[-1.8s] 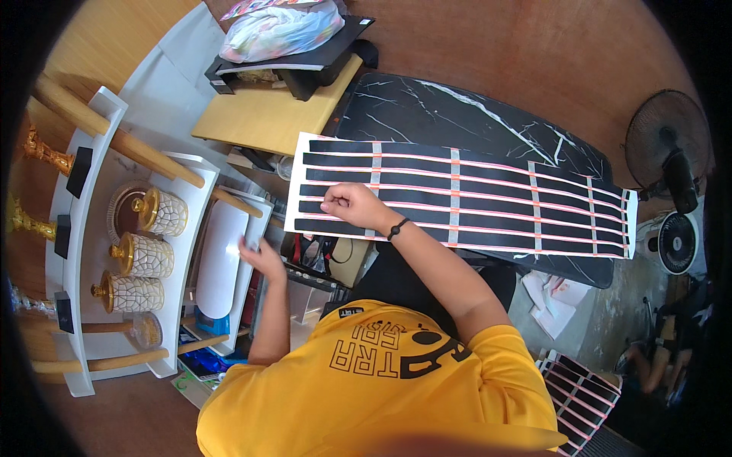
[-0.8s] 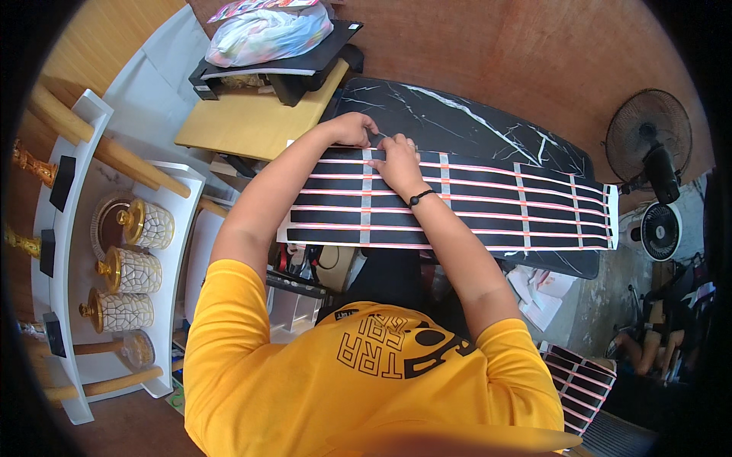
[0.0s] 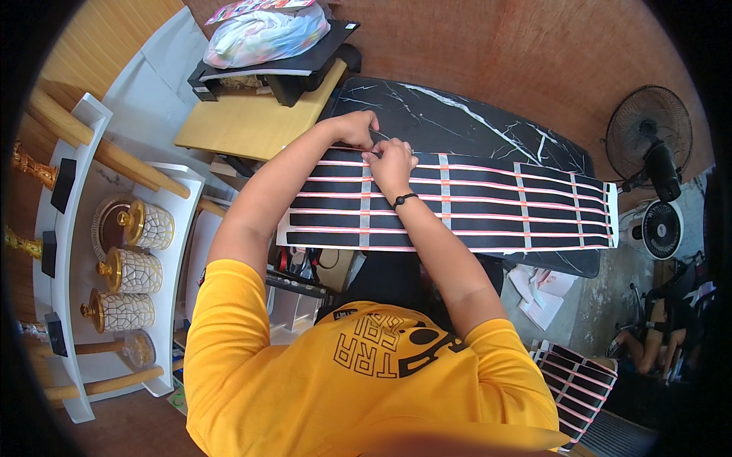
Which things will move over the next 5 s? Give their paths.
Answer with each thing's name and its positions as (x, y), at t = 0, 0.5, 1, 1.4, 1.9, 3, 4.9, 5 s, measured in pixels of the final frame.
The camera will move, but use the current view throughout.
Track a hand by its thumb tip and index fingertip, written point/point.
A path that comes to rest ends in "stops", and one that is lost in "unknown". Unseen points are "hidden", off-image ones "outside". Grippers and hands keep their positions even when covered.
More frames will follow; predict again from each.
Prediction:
clear tape strip with red marks: (365, 200) (365, 200) (365, 200) (365, 200) (365, 200) (373, 206) (365, 229) (365, 233)
left hand: (366, 152)/(373, 130) (369, 137)/(372, 124) (355, 155)/(356, 150) (368, 114)/(375, 103) (360, 155)/(366, 148) (354, 178)/(355, 173) (325, 250)/(329, 249) (326, 261)/(329, 260)
right hand: (365, 156)/(375, 154) (368, 158)/(373, 158) (362, 173)/(377, 135) (359, 178)/(380, 127) (376, 167)/(384, 155) (375, 162)/(376, 162) (368, 197)/(374, 193) (368, 195)/(374, 190)

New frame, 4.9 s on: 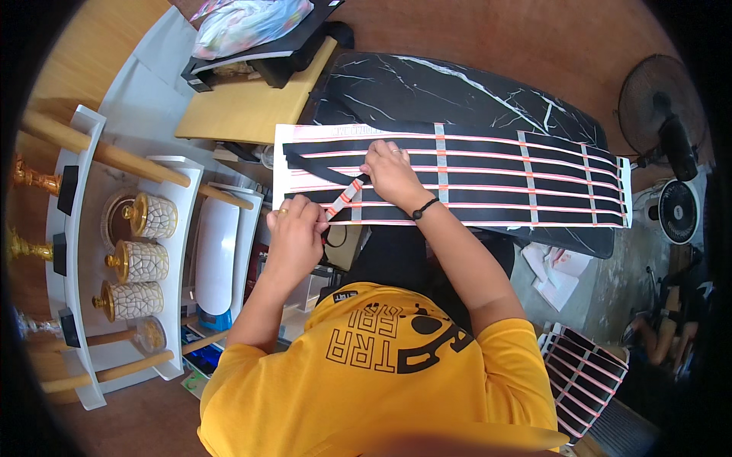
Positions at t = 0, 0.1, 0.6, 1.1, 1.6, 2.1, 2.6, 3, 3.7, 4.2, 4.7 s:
long white sheet with black strips: (446, 175) (445, 174) (446, 169) (447, 168) (448, 170) (447, 170) (481, 185) (481, 185) (501, 181) (475, 170) (462, 165)
clear tape strip with red marks: (344, 199) (343, 202) (326, 200) (325, 230) (327, 223) (321, 256) (309, 247) hidden hidden hidden hidden
left hand: (316, 223)/(319, 222) (317, 234)/(319, 233) (288, 221)/(285, 220) (292, 261)/(289, 257) (287, 259)/(283, 256) (279, 306)/(283, 304) (306, 255)/(310, 249) (321, 225)/(323, 226) (273, 170)/(261, 162) (311, 131)/(294, 109) (421, 108)/(426, 101)
right hand: (363, 169)/(370, 164) (363, 166)/(370, 161) (366, 184)/(371, 179) (363, 168)/(370, 168) (367, 193)/(372, 190) (367, 186)/(372, 183) (369, 221)/(347, 217) (456, 438)/outside (587, 293)/(562, 298) (441, 125)/(441, 113) (435, 127)/(438, 113)

